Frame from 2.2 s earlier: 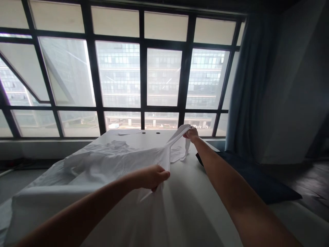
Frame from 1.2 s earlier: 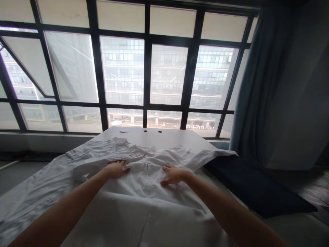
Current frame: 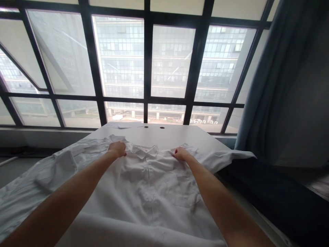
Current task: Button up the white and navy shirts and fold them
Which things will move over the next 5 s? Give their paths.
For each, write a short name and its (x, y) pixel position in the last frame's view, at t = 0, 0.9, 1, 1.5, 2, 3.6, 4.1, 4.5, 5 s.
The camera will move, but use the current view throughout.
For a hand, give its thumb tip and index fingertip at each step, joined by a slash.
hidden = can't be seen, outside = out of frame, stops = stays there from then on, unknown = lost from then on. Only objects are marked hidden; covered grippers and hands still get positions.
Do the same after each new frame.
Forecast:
white button-up shirt: (149, 189) (152, 195) (152, 202) (151, 221) outside (159, 228) (160, 232) (160, 242) (161, 243)
left hand: (126, 154)/(124, 152) (140, 174)/(141, 164) (136, 195)/(139, 179) outside outside (153, 199)/(150, 206) (159, 195)/(152, 200) (160, 194)/(153, 202) (163, 190)/(154, 202)
right hand: (173, 156)/(174, 156) (162, 176)/(162, 166) (164, 190)/(163, 176) outside/(209, 246) outside (152, 203)/(159, 203) (157, 192)/(157, 195) stops

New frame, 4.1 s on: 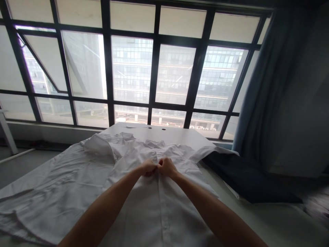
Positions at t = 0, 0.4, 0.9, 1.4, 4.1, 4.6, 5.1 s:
white button-up shirt: (159, 189) (159, 194) (160, 194) (159, 195) (159, 181) stops
left hand: (160, 169)/(155, 170) (160, 168)/(155, 171) (163, 164)/(157, 171) (160, 165)/(157, 170) (160, 153)/(156, 156) stops
right hand: (158, 166)/(158, 168) (159, 168)/(158, 170) (158, 168)/(158, 170) (159, 167)/(160, 172) (159, 154)/(158, 156) stops

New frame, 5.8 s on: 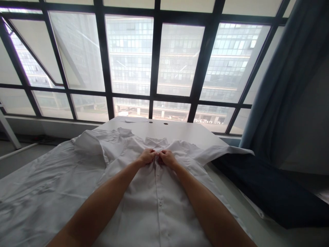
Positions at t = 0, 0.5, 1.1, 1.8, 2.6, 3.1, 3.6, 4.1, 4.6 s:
white button-up shirt: (158, 189) (157, 186) (157, 181) (159, 181) (164, 199) (160, 195) (160, 195) (163, 193) (159, 196)
left hand: (159, 153)/(157, 156) (152, 154)/(152, 148) (152, 149)/(150, 145) (133, 142)/(132, 140) (145, 176)/(153, 174) unknown
right hand: (159, 154)/(158, 157) (159, 153)/(158, 154) (159, 151)/(165, 147) (166, 152)/(166, 151) (182, 150)/(177, 156) (163, 159)/(164, 153) (184, 164)/(185, 161) (195, 163)/(189, 157) (184, 183)/(176, 172)

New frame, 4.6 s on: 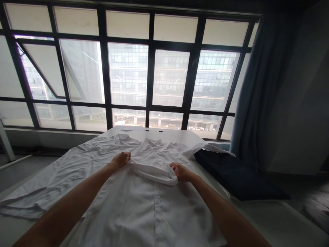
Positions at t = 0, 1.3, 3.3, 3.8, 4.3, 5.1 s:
white button-up shirt: (154, 189) (156, 176) (158, 183) (157, 185) (157, 187) (157, 176)
right hand: (173, 177)/(168, 169) (172, 173)/(173, 164) (206, 174)/(206, 177) (195, 197)/(193, 190) (197, 195)/(193, 200) (176, 195)/(170, 180)

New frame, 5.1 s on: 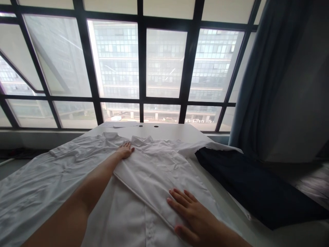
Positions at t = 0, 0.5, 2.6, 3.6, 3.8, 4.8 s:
white button-up shirt: (149, 189) (147, 197) (144, 196) (143, 203) (142, 214) (145, 195)
left hand: (134, 148)/(131, 144) (136, 151)/(132, 147) (123, 152)/(127, 155) (104, 188)/(102, 190) outside (147, 180)/(150, 168)
right hand: (175, 232)/(165, 201) (171, 241)/(163, 207) unknown

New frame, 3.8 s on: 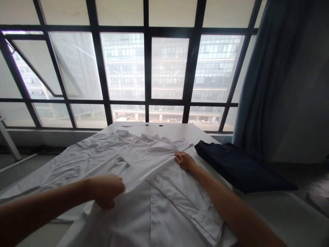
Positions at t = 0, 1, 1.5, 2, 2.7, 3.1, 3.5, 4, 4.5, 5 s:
white button-up shirt: (152, 184) (153, 176) (145, 175) (148, 175) (152, 173) (152, 181) (158, 179) (160, 182) (150, 182) (151, 182)
left hand: (110, 204)/(113, 202) (155, 164)/(157, 156) (154, 163)/(156, 156) (136, 149)/(133, 146) (128, 152)/(125, 151) (114, 184)/(104, 185) unknown
right hand: (176, 158)/(174, 156) (164, 149)/(164, 146) (161, 141)/(165, 139) (169, 143)/(173, 144) (172, 150)/(176, 146) (192, 178)/(195, 172) (197, 177)/(193, 175) (183, 176)/(177, 170) (152, 187)/(147, 178) (147, 195)/(152, 196)

